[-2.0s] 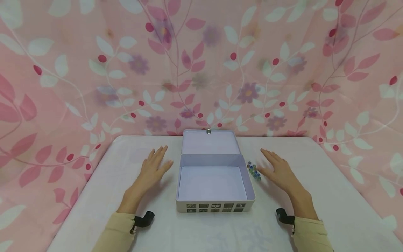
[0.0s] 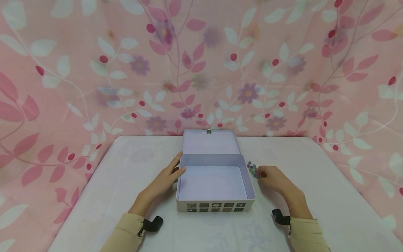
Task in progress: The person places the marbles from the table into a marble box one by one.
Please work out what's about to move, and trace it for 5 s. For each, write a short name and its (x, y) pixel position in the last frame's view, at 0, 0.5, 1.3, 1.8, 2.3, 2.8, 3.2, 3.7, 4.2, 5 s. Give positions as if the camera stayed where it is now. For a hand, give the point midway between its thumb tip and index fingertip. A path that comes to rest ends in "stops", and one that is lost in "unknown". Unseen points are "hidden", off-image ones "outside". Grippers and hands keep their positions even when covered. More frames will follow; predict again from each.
teal glass marble: hidden hidden (260, 171) (253, 166) (240, 170) (230, 179) (226, 180) (226, 185) (226, 185) hidden
right hand: (259, 180) (259, 179) (260, 170) (251, 165) (237, 172) (227, 182) (226, 183) (225, 189) (225, 188) (221, 182)

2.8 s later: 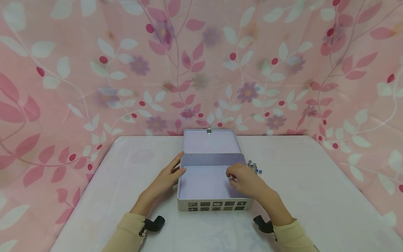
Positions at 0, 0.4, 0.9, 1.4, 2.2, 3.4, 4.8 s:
teal glass marble: (230, 178) (227, 179) (226, 184) (226, 184) hidden (229, 187) (229, 187)
right hand: (228, 180) (226, 182) (226, 188) (225, 186) (222, 181) (245, 161) (261, 171)

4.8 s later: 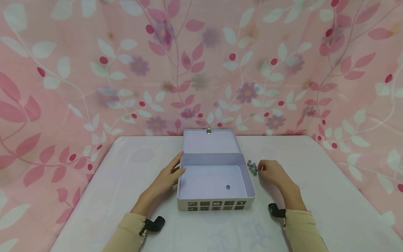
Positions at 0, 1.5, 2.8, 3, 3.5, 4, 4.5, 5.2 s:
dark blue glass marble: (259, 172) (254, 163) (227, 180) (227, 183) (226, 185) (215, 190) stops
right hand: (260, 171) (250, 162) (225, 183) (225, 185) (224, 186) (224, 186) (230, 173) (247, 161)

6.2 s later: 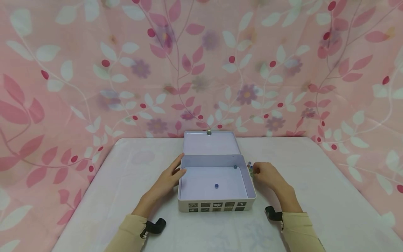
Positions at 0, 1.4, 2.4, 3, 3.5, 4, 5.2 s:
blue glass marble: (255, 174) (247, 164) (228, 179) (227, 185) (227, 184) (226, 181) (226, 181)
right hand: (254, 175) (245, 166) (226, 182) (226, 188) (224, 186) (226, 177) (247, 162)

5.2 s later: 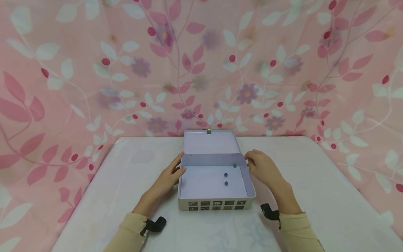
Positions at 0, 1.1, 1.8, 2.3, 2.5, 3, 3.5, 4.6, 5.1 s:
green glass marble: hidden (250, 170) (251, 169) (251, 166) (250, 164) (248, 163) (235, 169) (226, 183) (226, 182)
right hand: (247, 161) (248, 174) (247, 172) (250, 167) (248, 165) (245, 164) (233, 171) (225, 187) (224, 185)

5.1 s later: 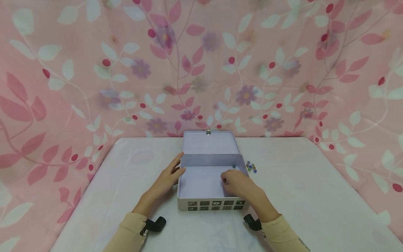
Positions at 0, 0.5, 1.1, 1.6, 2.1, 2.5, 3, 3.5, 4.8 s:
blue-green glass marble: (255, 171) (255, 171) (255, 171) (255, 171) (255, 171) (255, 171) (256, 170) (256, 171) (240, 164)
right hand: (223, 185) (223, 177) (231, 168) (245, 160) (253, 167) (254, 172) (255, 170) (256, 173) (236, 166)

